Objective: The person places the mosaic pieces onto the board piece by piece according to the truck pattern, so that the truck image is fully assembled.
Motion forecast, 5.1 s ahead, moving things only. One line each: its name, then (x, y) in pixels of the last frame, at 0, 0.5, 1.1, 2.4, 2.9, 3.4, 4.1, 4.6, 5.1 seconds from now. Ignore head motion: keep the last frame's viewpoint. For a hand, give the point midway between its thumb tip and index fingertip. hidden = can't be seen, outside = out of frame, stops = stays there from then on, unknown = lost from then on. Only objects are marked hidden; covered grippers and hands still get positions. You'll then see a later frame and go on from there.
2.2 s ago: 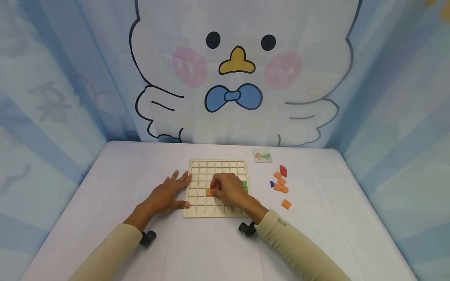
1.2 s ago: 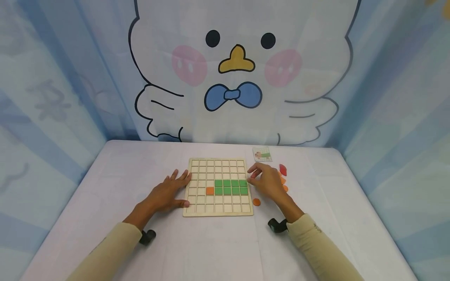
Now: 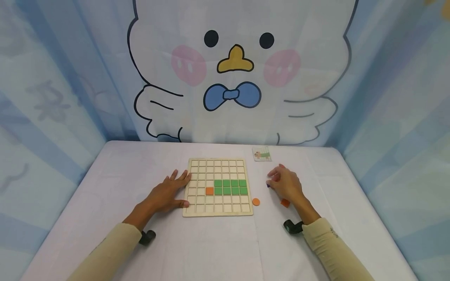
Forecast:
orange square tile: hidden hidden hidden (281, 181) (281, 182) (275, 181) (247, 179) (228, 181) (217, 182)
right hand: (269, 177) (265, 182) (267, 183) (280, 181) (281, 180) (274, 180) (249, 177) (230, 178) (219, 180)

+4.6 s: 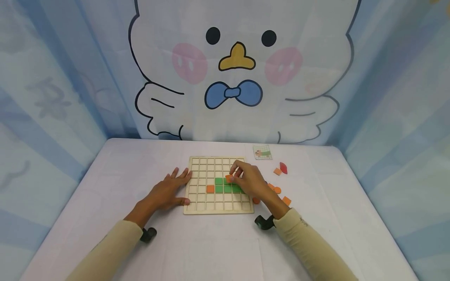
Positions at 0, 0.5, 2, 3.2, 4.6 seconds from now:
orange square tile: (229, 179) (218, 180) (211, 181) stops
right hand: (231, 176) (220, 178) (223, 177) (268, 172) (278, 170)

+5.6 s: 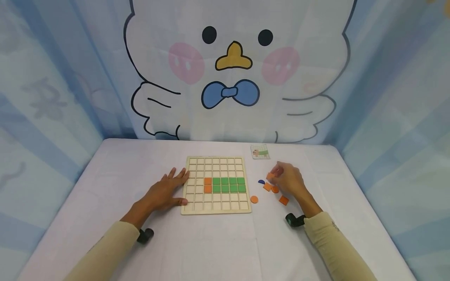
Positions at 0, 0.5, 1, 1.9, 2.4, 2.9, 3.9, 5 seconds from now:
orange square tile: (271, 176) (261, 177) (241, 177) (217, 175) (214, 174) (209, 174) stops
right hand: (272, 176) (263, 176) (241, 175) (218, 173) (215, 171) (211, 171) (229, 167) (270, 165)

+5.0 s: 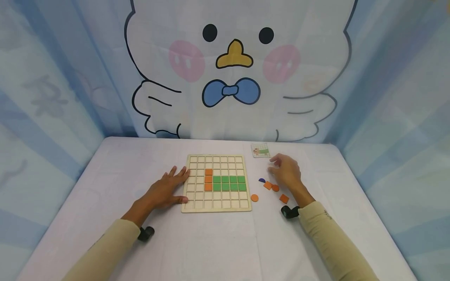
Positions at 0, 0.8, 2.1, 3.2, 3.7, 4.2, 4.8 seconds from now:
red quarter-circle tile: hidden (286, 167) (288, 168) (287, 167) (284, 167) (274, 171) (246, 171)
right hand: (270, 164) (283, 167) (282, 171) (286, 166) (284, 169) (274, 170) (247, 168)

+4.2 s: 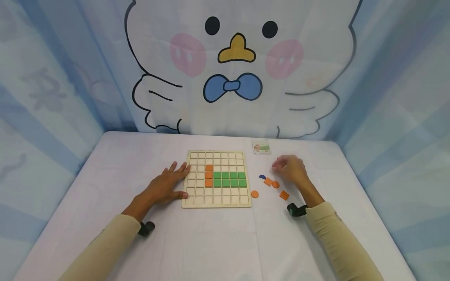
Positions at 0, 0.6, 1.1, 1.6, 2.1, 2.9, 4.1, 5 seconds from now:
red quarter-circle tile: (275, 168) (247, 167) (222, 166) (205, 168) (200, 168) stops
red quarter-circle tile: (280, 160) (280, 160) (280, 160) (280, 160) (280, 160) (280, 160) (279, 161) (267, 160)
right hand: (274, 166) (248, 165) (224, 164) (208, 166) (204, 165) (214, 161) (281, 159) (268, 159)

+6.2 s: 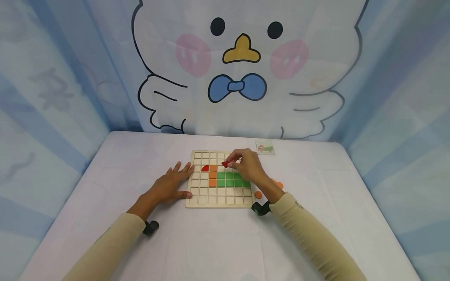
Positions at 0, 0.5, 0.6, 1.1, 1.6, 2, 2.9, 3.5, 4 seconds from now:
blue semicircle tile: (266, 177) (266, 177) (266, 177) (266, 177) (266, 177) (266, 177) (266, 177) (266, 177) (256, 178)
red quarter-circle tile: (225, 164) (206, 170) (201, 173) (197, 175) stops
right hand: (228, 163) (209, 169) (205, 171) (199, 171) (198, 173) (201, 173) (255, 171) (267, 177) (259, 177)

